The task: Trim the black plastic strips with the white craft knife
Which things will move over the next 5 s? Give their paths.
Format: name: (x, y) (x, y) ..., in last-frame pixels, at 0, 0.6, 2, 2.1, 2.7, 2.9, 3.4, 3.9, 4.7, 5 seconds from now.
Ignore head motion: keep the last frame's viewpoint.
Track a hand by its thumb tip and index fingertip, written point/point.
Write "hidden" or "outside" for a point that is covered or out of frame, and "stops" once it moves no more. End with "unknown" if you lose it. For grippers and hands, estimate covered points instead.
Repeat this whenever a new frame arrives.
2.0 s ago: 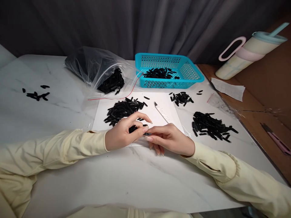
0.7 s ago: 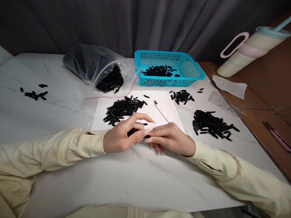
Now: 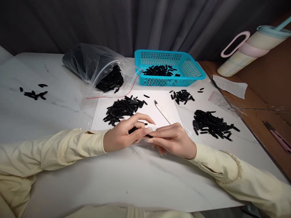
white craft knife: (164, 116) (164, 116) (164, 116) (164, 116) (159, 122) (155, 122) (178, 133) (212, 159) (211, 167) (211, 167)
black plastic strip: (149, 136) (148, 127) (154, 135) stops
handful of black plastic strips: (132, 130) (132, 125) (135, 135) stops
left hand: (149, 129)/(153, 124) (149, 124)/(149, 134) (153, 138)/(149, 147) (154, 138)/(148, 148) (154, 141)/(149, 149) stops
right hand: (148, 140)/(143, 142) (154, 128)/(162, 143) (162, 120)/(171, 138) (167, 112)/(172, 125) (182, 111)/(172, 106) (171, 118)/(163, 111) (183, 121)/(179, 122) (175, 145)/(171, 139) (173, 145)/(169, 142) (173, 146)/(168, 143)

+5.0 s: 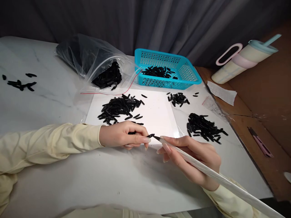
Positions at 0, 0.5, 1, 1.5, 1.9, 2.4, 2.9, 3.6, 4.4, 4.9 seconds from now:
white craft knife: (205, 169) (206, 169) (209, 160) (208, 149) (179, 169) (175, 167) (186, 158) (188, 160) (219, 158) (221, 148)
black plastic strip: (151, 136) (151, 136) (151, 138) (150, 139) (148, 139) (148, 144) (151, 141) (150, 141) (191, 128) hidden
handful of black plastic strips: (131, 133) (132, 133) (132, 134) (132, 135) (132, 135) (133, 139) (131, 136) (131, 135) (131, 134) hidden
left hand: (151, 140)/(145, 149) (151, 142)/(145, 149) (151, 143)/(142, 150) (151, 146)/(142, 150) (149, 148)/(145, 154) (150, 153)/(141, 157) (149, 150)/(147, 154) (149, 146)/(148, 153) (149, 145)/(148, 149) (149, 147)/(146, 150)
right hand: (168, 147)/(164, 144) (169, 147)/(164, 146) (168, 143)/(166, 145) (167, 133)/(165, 134) (162, 145)/(154, 144) (152, 142)/(154, 151) (153, 138)/(157, 152) (154, 139)/(156, 154) (195, 131)/(196, 142) (215, 134)/(215, 138)

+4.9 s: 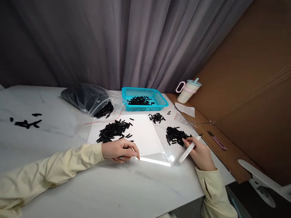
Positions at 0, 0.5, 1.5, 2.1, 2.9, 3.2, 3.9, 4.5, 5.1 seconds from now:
white craft knife: (189, 149) (191, 149) (191, 149) (191, 150) (191, 149) (191, 150) (191, 149) (192, 150) (150, 154)
handful of black plastic strips: hidden hidden (123, 148) (123, 149) (123, 149) (123, 149) (122, 149) (123, 148) (122, 140)
left hand: (138, 155)/(138, 160) (138, 155)/(137, 160) (138, 137)/(138, 155) (138, 138)/(137, 155) (138, 139)/(137, 156) (138, 139)/(137, 155) (138, 139)/(137, 156) (138, 138)/(138, 155) (134, 131)/(134, 139)
right hand: (183, 139)/(186, 143) (186, 139)/(187, 143) (185, 141)/(186, 144) (184, 140)/(186, 144) (184, 141)/(186, 144) (184, 141)/(186, 145) (184, 141)/(186, 144) (185, 141)/(186, 144) (142, 144)/(147, 146)

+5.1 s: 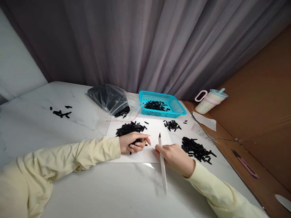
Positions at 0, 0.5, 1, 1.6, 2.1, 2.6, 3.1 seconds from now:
white craft knife: (162, 162) (153, 152) (154, 145) stops
handful of black plastic strips: (137, 142) (135, 137) (133, 140) (138, 147) (138, 146) (138, 147) hidden
left hand: (149, 135)/(149, 143) (143, 128)/(144, 132) (143, 128)/(144, 132) (153, 146)/(146, 154) (152, 146)/(144, 155) stops
right hand: (156, 149)/(160, 153) (151, 147)/(151, 145) (132, 151)/(137, 156) (151, 149)/(155, 162) (151, 155)/(151, 160) (151, 152)/(149, 158) (152, 152)/(152, 154)

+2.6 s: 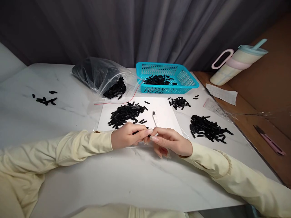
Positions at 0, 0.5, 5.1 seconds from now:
right hand: (152, 138)/(150, 144) (153, 137)/(154, 139) unknown

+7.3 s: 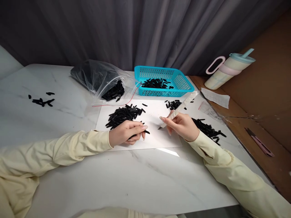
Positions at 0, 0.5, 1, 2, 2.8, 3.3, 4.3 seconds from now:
white craft knife: (178, 110) (185, 123) (187, 126) (181, 137) (189, 130) (190, 135) (161, 162)
black plastic strip: (147, 132) (148, 129) (148, 129) (144, 129) (147, 129) (146, 130) (146, 122)
handful of black plastic strips: (132, 137) (133, 136) (134, 136) (133, 135) (135, 139) (136, 139) (138, 134)
left hand: (148, 126)/(143, 137) (147, 126)/(145, 134) (147, 126)/(145, 135) (143, 123)/(138, 132) (146, 126)/(139, 136) (146, 127)/(139, 136) (147, 121)/(141, 131)
right hand: (161, 119)/(168, 128) (160, 133)/(163, 133) (156, 131)/(168, 135) (157, 131)/(158, 135) (154, 132)/(157, 134) (152, 133)/(157, 138) (152, 132)/(146, 134)

